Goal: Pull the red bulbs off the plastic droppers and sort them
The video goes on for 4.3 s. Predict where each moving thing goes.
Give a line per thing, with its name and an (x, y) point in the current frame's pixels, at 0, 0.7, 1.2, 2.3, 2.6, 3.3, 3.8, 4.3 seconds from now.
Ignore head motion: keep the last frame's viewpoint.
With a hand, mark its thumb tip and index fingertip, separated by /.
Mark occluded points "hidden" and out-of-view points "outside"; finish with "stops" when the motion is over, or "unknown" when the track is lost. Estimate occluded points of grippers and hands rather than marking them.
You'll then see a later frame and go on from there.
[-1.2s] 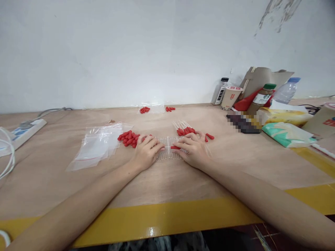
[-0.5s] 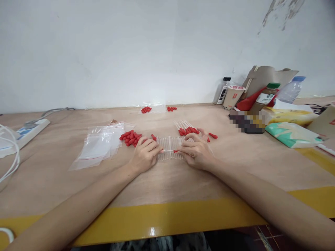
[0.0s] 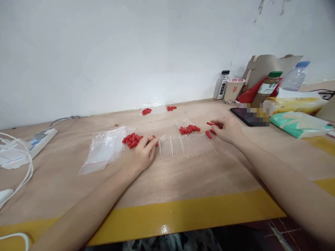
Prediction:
clear dropper with red bulb: (214, 125) (211, 134) hidden hidden hidden hidden hidden hidden
clear dropper with red bulb: (194, 126) (194, 126) (195, 127) (176, 149) (172, 149) (205, 122) (215, 127) (212, 132)
left hand: (154, 144)/(161, 140) (169, 159)/(169, 151) (168, 160)/(169, 149) (167, 150)/(169, 147) (166, 149)/(167, 150) (153, 142)/(158, 137) (162, 146)/(164, 139) (170, 159)/(169, 139)
right hand: (213, 126)/(209, 123) (209, 134)/(211, 132) (194, 131)/(195, 132) (180, 149)/(183, 149) (176, 149)/(177, 147) (206, 124)/(201, 122) (213, 129)/(217, 127) (209, 133)/(214, 133)

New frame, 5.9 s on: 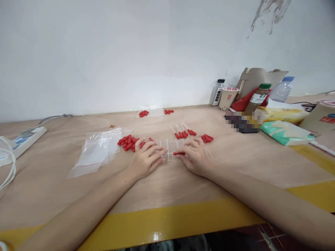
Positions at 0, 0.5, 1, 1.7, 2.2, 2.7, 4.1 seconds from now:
clear dropper with red bulb: (172, 154) (171, 156) (201, 130) (211, 132) (206, 137) hidden hidden
clear dropper with red bulb: (189, 130) (189, 130) (189, 130) (189, 130) (189, 130) (189, 130) (172, 154)
left hand: (163, 156)/(168, 150) (160, 155)/(165, 156) (149, 146)/(153, 144) (163, 150)/(165, 149) (169, 163)/(169, 151) (167, 166)/(168, 149) (163, 155)/(167, 154)
right hand: (178, 154)/(177, 154) (177, 154)/(177, 156) (200, 132)/(195, 130) (207, 132)/(210, 131) (203, 138)/(206, 137) (200, 131)/(201, 134) (177, 154)/(176, 153)

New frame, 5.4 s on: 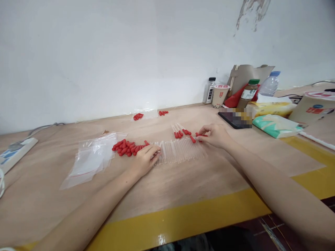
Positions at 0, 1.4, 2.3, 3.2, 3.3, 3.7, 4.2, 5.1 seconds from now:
clear dropper with red bulb: (184, 130) (185, 130) (164, 156) (193, 132) (200, 125) (203, 127) (200, 135) hidden
left hand: (160, 152)/(161, 151) (161, 161)/(162, 146) (160, 159)/(164, 156) (147, 153)/(153, 148) (145, 149)/(152, 142) (159, 148)/(163, 143) (171, 159)/(173, 151) (167, 167)/(169, 150)
right hand: (198, 137)/(199, 136) (188, 129)/(190, 133) (172, 155)/(171, 154) (193, 135)/(189, 134) (200, 127)/(196, 125) (201, 129)/(205, 126) (198, 135)/(201, 135) (184, 131)/(188, 132)

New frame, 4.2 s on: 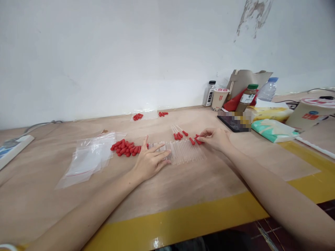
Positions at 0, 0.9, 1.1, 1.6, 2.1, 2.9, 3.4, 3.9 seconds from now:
clear dropper with red bulb: (182, 130) (182, 129) (182, 126) (174, 156) (171, 160) (205, 128) (207, 132) (207, 136)
left hand: (170, 160)/(172, 152) (166, 169)/(168, 151) (164, 166)/(168, 152) (159, 158)/(163, 151) (160, 161)/(162, 161) (154, 148)/(158, 145) (168, 154)/(169, 151) (169, 156)/(168, 151)
right hand: (197, 137)/(200, 138) (183, 132)/(187, 134) (185, 130)/(188, 131) (179, 155)/(182, 156) (178, 158)/(179, 160) (205, 129)/(201, 126) (200, 133)/(202, 133) (203, 132)/(204, 136)

